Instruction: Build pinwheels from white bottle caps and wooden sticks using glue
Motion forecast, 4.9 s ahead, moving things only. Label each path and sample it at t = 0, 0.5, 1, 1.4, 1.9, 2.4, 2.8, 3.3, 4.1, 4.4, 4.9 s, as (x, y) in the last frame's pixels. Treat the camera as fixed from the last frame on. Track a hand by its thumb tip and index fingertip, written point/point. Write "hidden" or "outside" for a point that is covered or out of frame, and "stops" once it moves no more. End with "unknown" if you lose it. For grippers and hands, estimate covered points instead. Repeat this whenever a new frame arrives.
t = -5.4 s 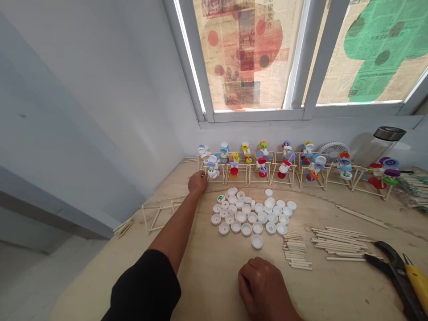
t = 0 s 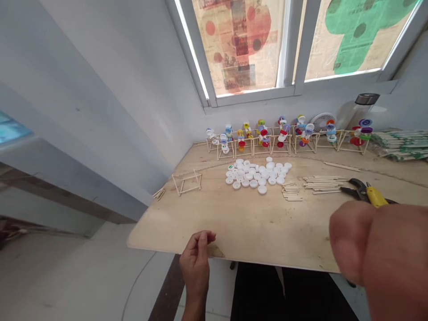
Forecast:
wooden stick frame stand: (188, 183) (188, 183) (188, 183) (187, 181) (223, 191) (217, 195) (209, 192) (210, 185) stops
left hand: (204, 234)/(210, 237) (200, 229)/(205, 231) (175, 197)/(174, 194) (178, 188)/(179, 190) (211, 196)/(211, 196) (204, 201)/(203, 202) (197, 198)/(194, 199) (241, 189)/(243, 183) (233, 167)/(234, 163) (225, 167)/(226, 164) (238, 179)/(239, 177)

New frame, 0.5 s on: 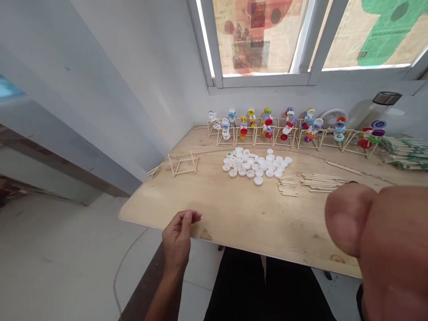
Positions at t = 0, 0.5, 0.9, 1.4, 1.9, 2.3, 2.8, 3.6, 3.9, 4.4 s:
wooden stick frame stand: (184, 164) (184, 164) (183, 163) (218, 178) (212, 181) (205, 177) (206, 169) stops
left hand: (190, 213)/(196, 215) (169, 177)/(168, 175) (173, 170)/(175, 171) (206, 182)/(206, 181) (198, 185)/(197, 186) (191, 182)/(188, 182) (237, 178)/(240, 172) (231, 155)/(233, 151) (224, 154)/(225, 151) (235, 167)/(237, 167)

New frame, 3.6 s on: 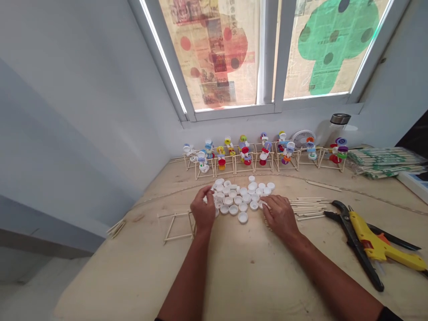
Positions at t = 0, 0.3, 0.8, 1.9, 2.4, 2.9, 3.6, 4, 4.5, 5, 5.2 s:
left hand: (210, 193)/(212, 187) (202, 193)/(204, 187) (217, 206)/(219, 203) (219, 208)/(220, 209) (228, 204)/(228, 204) (253, 217)/(254, 216) (256, 218)/(256, 218) (253, 216)/(253, 212) (252, 215)/(253, 213) (254, 218)/(254, 216) (255, 219)/(254, 217)
right hand: (265, 205)/(260, 201) (266, 205)/(260, 201) (266, 205)/(261, 202) (269, 204)/(264, 201) (266, 206)/(261, 199) (254, 216)/(251, 205) (256, 218)/(252, 205) (256, 217)/(252, 209) (256, 218)/(251, 204) (257, 215)/(250, 209) (258, 216)/(250, 209)

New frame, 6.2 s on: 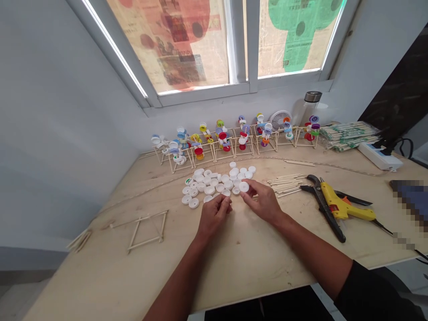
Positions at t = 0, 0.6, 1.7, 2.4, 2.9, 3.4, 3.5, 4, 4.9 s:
white bottle cap with hole: (244, 186) (240, 192) (239, 193) (233, 199) (231, 202) (241, 218) (241, 218) (241, 218) hidden
left hand: (230, 199)/(231, 208) (228, 201)/(232, 199) (230, 207)/(231, 208) (235, 203)/(232, 196) (234, 202)/(232, 200) (241, 213)/(241, 216) (239, 211)/(240, 213) (237, 209)/(239, 211) (257, 192)/(259, 198)
right hand: (242, 195)/(240, 185) (239, 198)/(238, 189) (238, 200)/(237, 191) (235, 202)/(233, 196) (238, 203)/(235, 194) (281, 178)/(277, 179) (279, 179)/(275, 181) (275, 179)/(273, 181) (245, 190)/(247, 190)

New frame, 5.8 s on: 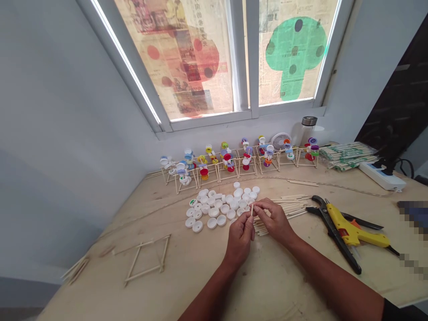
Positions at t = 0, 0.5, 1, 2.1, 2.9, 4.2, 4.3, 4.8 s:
left hand: (255, 217)/(260, 218) (255, 216)/(258, 228) (254, 216)/(259, 217) (254, 218)/(260, 221) (254, 216)/(258, 228) (251, 217)/(255, 218) (251, 217)/(257, 219) (253, 218)/(257, 225)

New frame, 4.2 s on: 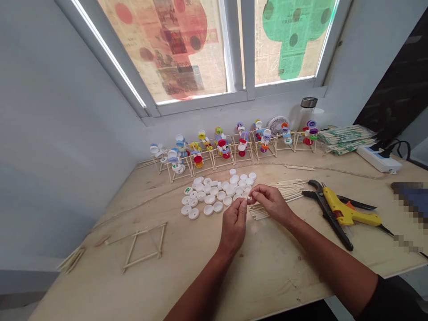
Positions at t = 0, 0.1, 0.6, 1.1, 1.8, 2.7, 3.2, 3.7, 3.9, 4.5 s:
thin wooden stick: (248, 199) (248, 199) (248, 199) (249, 201) (251, 197) (253, 194) (251, 190) (252, 194) (249, 192) (234, 202)
left hand: (247, 203)/(252, 204) (248, 203)/(253, 204) (249, 204)/(253, 211) (247, 204)/(252, 211) (246, 204)/(246, 207) (246, 203)/(245, 204) (245, 200)/(249, 204) (251, 202)/(256, 204) (245, 198)/(249, 202) (231, 194)/(235, 192)
right hand: (253, 194)/(249, 199) (251, 195)/(249, 198) (251, 196)/(250, 200) (250, 197)/(249, 201) (255, 196)/(254, 200) (259, 193)/(261, 199) (261, 185)/(256, 187) (255, 191)/(255, 193) (255, 193)/(257, 196) (246, 214)/(249, 222)

